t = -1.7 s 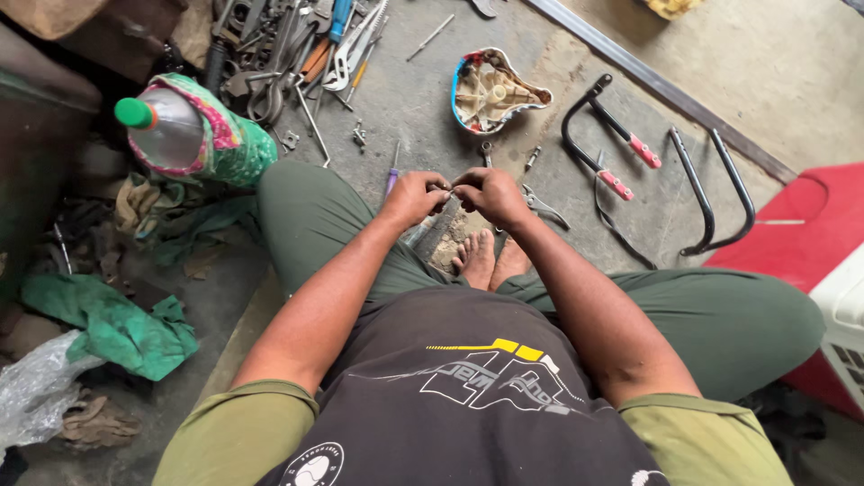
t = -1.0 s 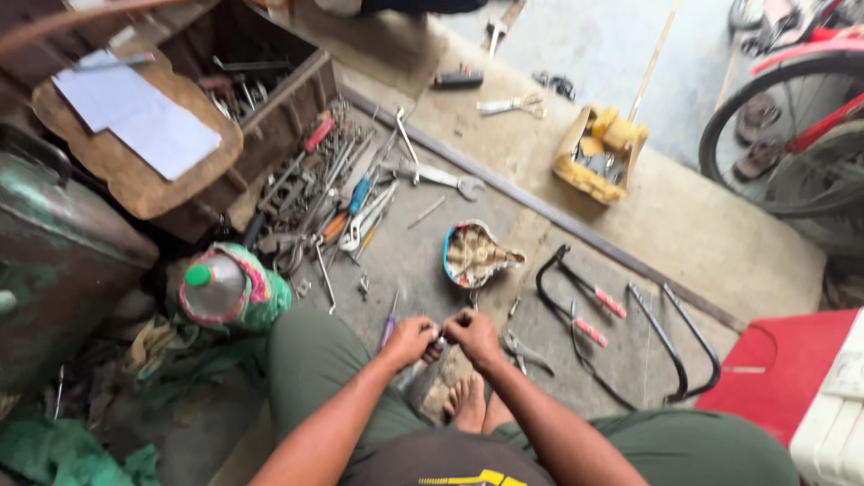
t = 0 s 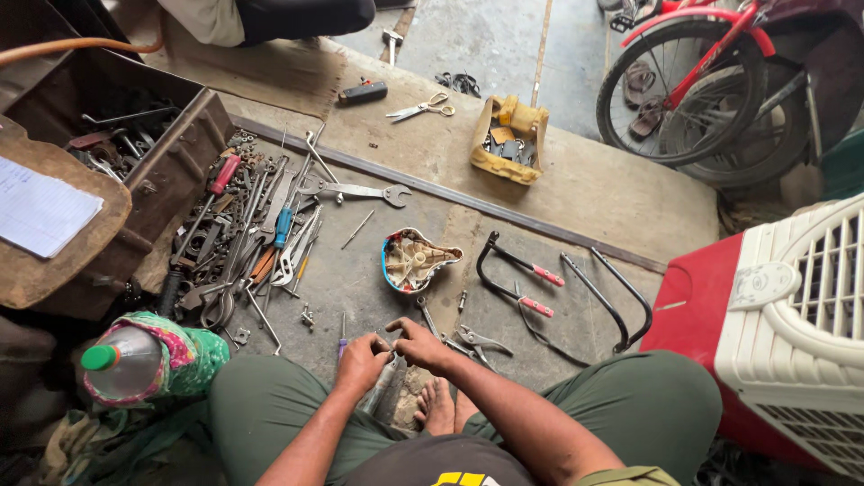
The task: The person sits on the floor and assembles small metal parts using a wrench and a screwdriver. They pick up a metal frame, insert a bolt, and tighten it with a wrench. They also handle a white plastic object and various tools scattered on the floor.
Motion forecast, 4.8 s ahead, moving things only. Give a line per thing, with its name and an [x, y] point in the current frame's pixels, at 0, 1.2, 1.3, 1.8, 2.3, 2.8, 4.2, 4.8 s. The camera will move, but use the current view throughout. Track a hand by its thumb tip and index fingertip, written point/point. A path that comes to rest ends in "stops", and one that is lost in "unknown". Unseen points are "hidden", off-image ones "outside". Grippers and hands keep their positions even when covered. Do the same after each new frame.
grey metal seat post tube: [381, 386] [381, 386] [381, 386] [381, 386] [381, 386] [381, 386] hidden [385, 360]
steel bolt: [462, 301] [463, 295] [462, 294] [443, 304] [423, 320] [383, 340] [320, 335] [320, 335]
left hand: [391, 353]/[384, 348] [295, 328]/[290, 323] [302, 329]/[293, 324] [384, 371]/[378, 364] [391, 370]/[381, 362] [379, 346]/[374, 342] [386, 389]/[379, 376] [382, 374]/[371, 357]
right hand: [393, 344]/[387, 331] [452, 301]/[466, 274] [453, 301]/[463, 275] [437, 308]/[440, 301] [423, 315]/[414, 305] [386, 338]/[386, 330] [464, 311]/[474, 301] [445, 369]/[425, 367]

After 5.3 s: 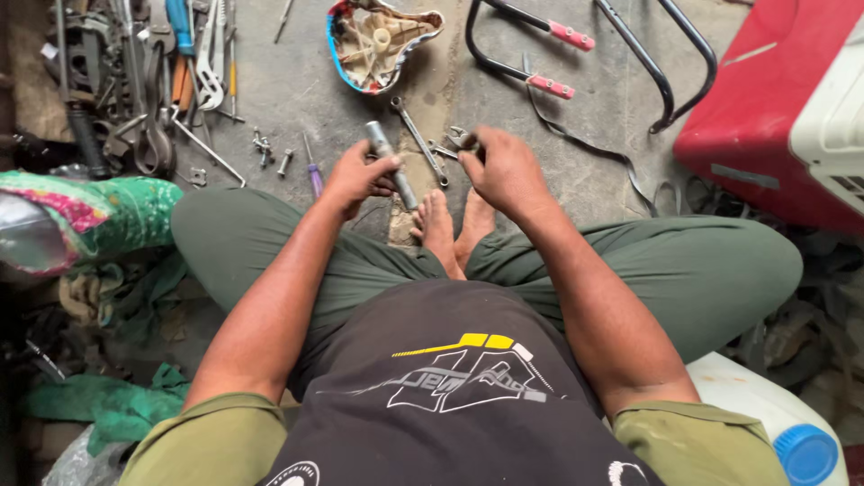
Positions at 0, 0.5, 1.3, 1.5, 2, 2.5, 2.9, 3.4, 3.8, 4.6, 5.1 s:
black U-shaped frame with red ends: [516, 40] [516, 40] [516, 40] [516, 40] [516, 40] [516, 40] [516, 40] [516, 40] [507, 39] [530, 54] [530, 54]
grey metal seat post tube: [391, 165] [403, 176] [417, 150] [413, 156] [370, 154] [371, 159] [310, 138] [237, 132] [238, 131] [239, 151] [239, 151]
left hand: [395, 162]/[389, 155] [405, 159]/[400, 164] [354, 145]/[360, 146] [385, 154]/[394, 140] [363, 134]/[360, 141] [388, 166]/[386, 147] [326, 149]/[319, 129] [248, 150]/[238, 145] [245, 141]/[232, 137] [397, 220]/[393, 212] [369, 179]/[366, 182]
right hand: [460, 152]/[469, 143] [420, 203]/[420, 180] [430, 168]/[431, 148] [441, 149]/[420, 173] [412, 184]/[404, 176] [406, 193]/[402, 172] [423, 203]/[418, 193] [456, 118]/[459, 108] outside [455, 36]/[449, 12] [384, 96]/[399, 70]

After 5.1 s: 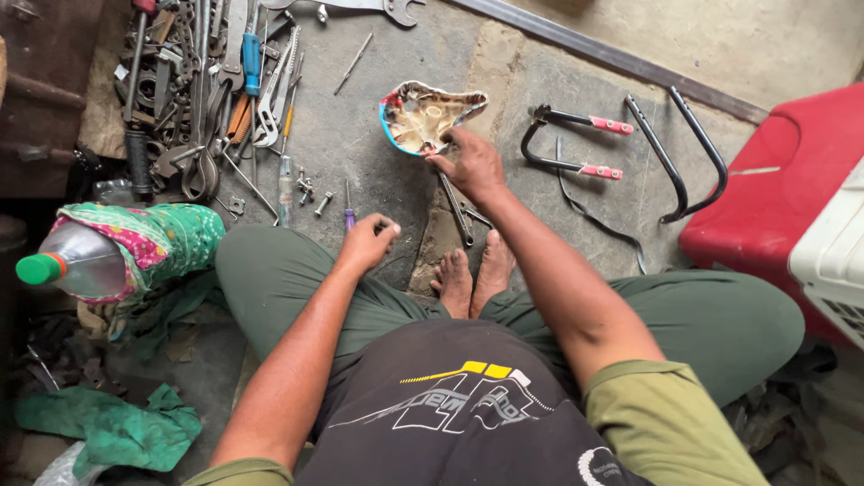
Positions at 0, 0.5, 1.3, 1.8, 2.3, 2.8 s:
white plastic bicycle saddle: [424, 117] [420, 208] [404, 204] [413, 204] [414, 211] [452, 178]
left hand: [399, 227]/[394, 228] [397, 216]/[398, 195] [385, 225]/[388, 193] [397, 227]/[400, 193] [376, 197]/[393, 191] [362, 191]/[399, 200]
right hand: [429, 158]/[446, 136] [477, 238]/[458, 215] [460, 226]/[439, 200] [460, 223]/[442, 197] [461, 239]/[440, 205] [515, 165]/[495, 185]

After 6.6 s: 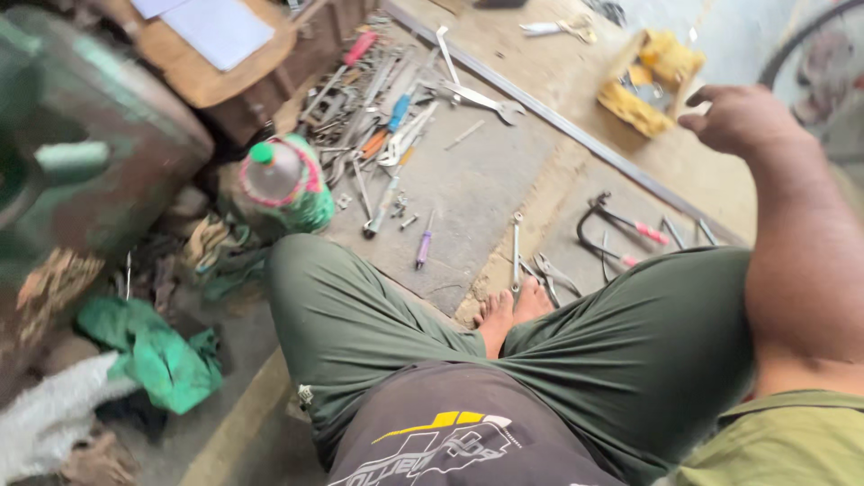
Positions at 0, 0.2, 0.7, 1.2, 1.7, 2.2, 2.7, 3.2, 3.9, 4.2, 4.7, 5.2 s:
black U-shaped frame with red ends: [612, 232] [612, 232] [612, 232] [612, 232] [612, 232] [612, 232] [601, 223] [559, 226] [541, 216] [541, 216] [556, 213] [506, 204]
right hand: [676, 122]/[690, 102] [699, 212]/[707, 198] [707, 340]/[721, 329] [694, 332]/[705, 324] [682, 339]/[688, 325] [589, 237]/[615, 209] [556, 226]/[564, 215] [507, 251]/[510, 237] [514, 287]/[526, 287] [565, 225]/[583, 219] [529, 230]/[518, 248] [487, 251]/[482, 259]

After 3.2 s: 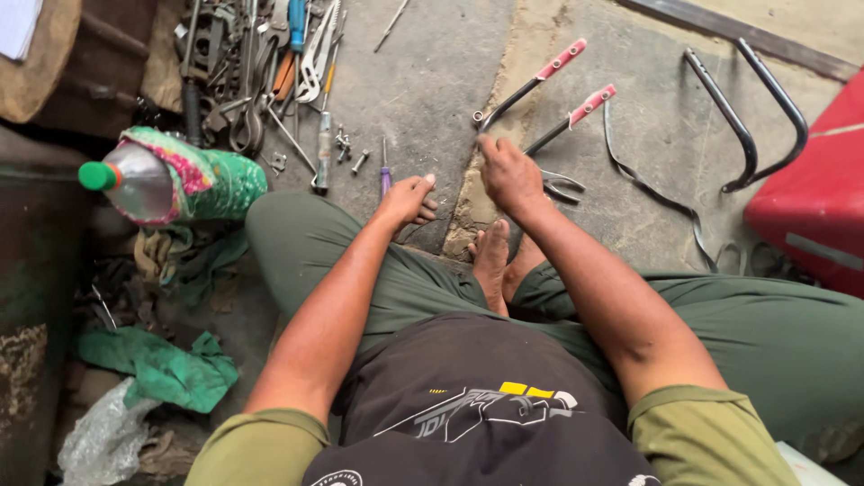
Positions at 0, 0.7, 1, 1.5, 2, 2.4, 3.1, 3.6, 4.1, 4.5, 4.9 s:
black U-shaped frame with red ends: [533, 119] [496, 124] [496, 124] [518, 112] [452, 118] [417, 167] [411, 198] [425, 210] [444, 206] [449, 196] [443, 190]
left hand: [435, 178]/[438, 190] [439, 211]/[439, 198] [438, 214]/[440, 196] [440, 206]/[437, 193] [417, 149]/[396, 132] [386, 124]/[394, 127] [409, 147]/[409, 138] [425, 154]/[422, 144] [429, 171]/[436, 161] [453, 187]/[454, 166] [441, 183]/[438, 172]
right hand: [481, 163]/[481, 145] [503, 199]/[519, 192] [546, 110]/[571, 91] [501, 130]/[496, 153] [458, 169]/[456, 179] [451, 211]/[452, 195] [435, 217]/[431, 204] [430, 222]/[427, 208] [465, 187]/[464, 183] [469, 176]/[470, 179] [567, 124]/[560, 124]

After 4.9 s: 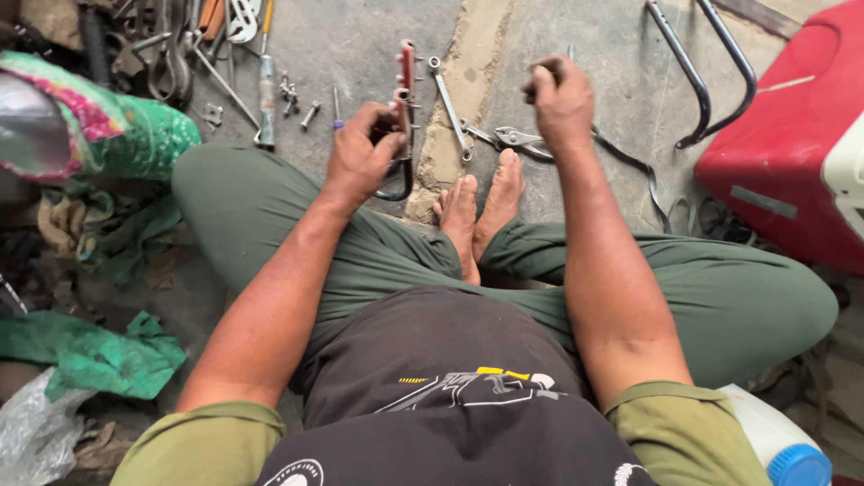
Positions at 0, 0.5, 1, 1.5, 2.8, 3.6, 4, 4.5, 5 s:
black U-shaped frame with red ends: [404, 135] [416, 119] [400, 139] [427, 141] [441, 155] stops
silver water pump pliers: [243, 19] [243, 19] [243, 19] [243, 19] outside outside stops
small purple screwdriver: [337, 121] [337, 121] [337, 121] [337, 121] [337, 121] [337, 121] [337, 121] [337, 138] [347, 144]
long steel tongs: [167, 33] [167, 33] [167, 33] [167, 33] [167, 33] [167, 33] [167, 33] outside outside
orange-handled tool: [212, 16] [212, 16] [212, 16] [212, 16] [212, 16] [217, 7] [219, 2] [220, 12] outside
left hand: [401, 135]/[397, 123] [426, 156]/[416, 140] [452, 168]/[444, 155] [417, 123]/[406, 123] [341, 35]/[332, 12] [255, 16]/outside [261, 19]/outside [288, 8]/outside [259, 11]/outside
right hand: [532, 72]/[525, 73] [500, 137]/[502, 119] [495, 119]/[504, 105] [460, 75]/[437, 98] [488, 98]/[484, 91] stops

